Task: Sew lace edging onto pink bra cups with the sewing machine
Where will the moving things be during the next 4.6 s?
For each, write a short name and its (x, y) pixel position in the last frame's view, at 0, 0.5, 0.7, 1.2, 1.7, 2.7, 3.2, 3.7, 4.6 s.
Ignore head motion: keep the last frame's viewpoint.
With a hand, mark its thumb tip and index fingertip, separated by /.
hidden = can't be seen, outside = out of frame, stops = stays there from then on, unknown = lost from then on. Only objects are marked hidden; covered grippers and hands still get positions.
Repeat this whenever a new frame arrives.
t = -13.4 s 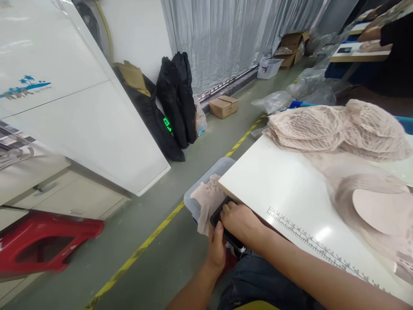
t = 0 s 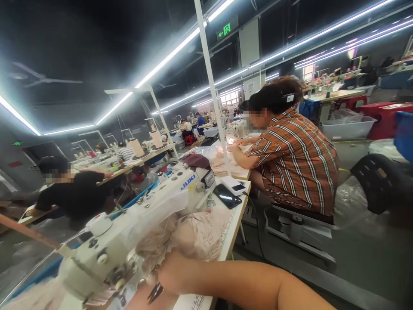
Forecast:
dark metal thread snips: (156, 293) (188, 269) (179, 261) (164, 260) (168, 262) (178, 301) stops
right hand: (167, 283)/(168, 285) (182, 274)/(180, 285) (174, 255)/(179, 277) (160, 259)/(171, 274) (163, 264)/(167, 276) outside unknown

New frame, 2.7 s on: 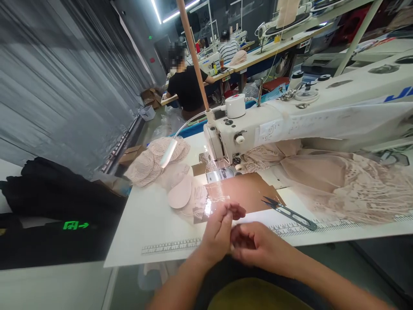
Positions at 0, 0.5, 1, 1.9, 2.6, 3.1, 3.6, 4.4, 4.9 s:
dark metal thread snips: (290, 214) (290, 214) (290, 214) (290, 214) (290, 214) (290, 214) (290, 214) (290, 214) (273, 206)
metal bobbin case: (235, 208) (235, 209) (233, 210) (237, 212) (227, 206) (225, 204) (238, 230) (277, 309) outside
left hand: (232, 210)/(240, 207) (234, 211)/(248, 205) (237, 215)/(245, 217) unknown

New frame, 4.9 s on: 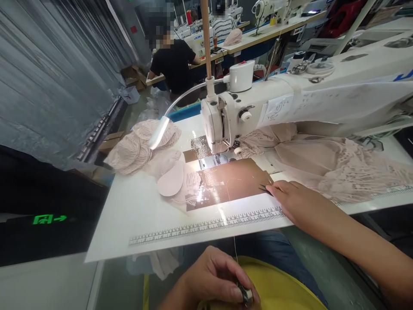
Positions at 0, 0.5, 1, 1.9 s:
dark metal thread snips: (267, 190) (256, 235) (240, 216) (274, 181)
metal bobbin case: (246, 295) outside outside (227, 254)
left hand: (237, 297)/(247, 289) outside outside (227, 262)/(227, 251)
right hand: (285, 198)/(266, 189) (263, 237)/(248, 226) (251, 213)/(240, 207) (229, 257)/(230, 256)

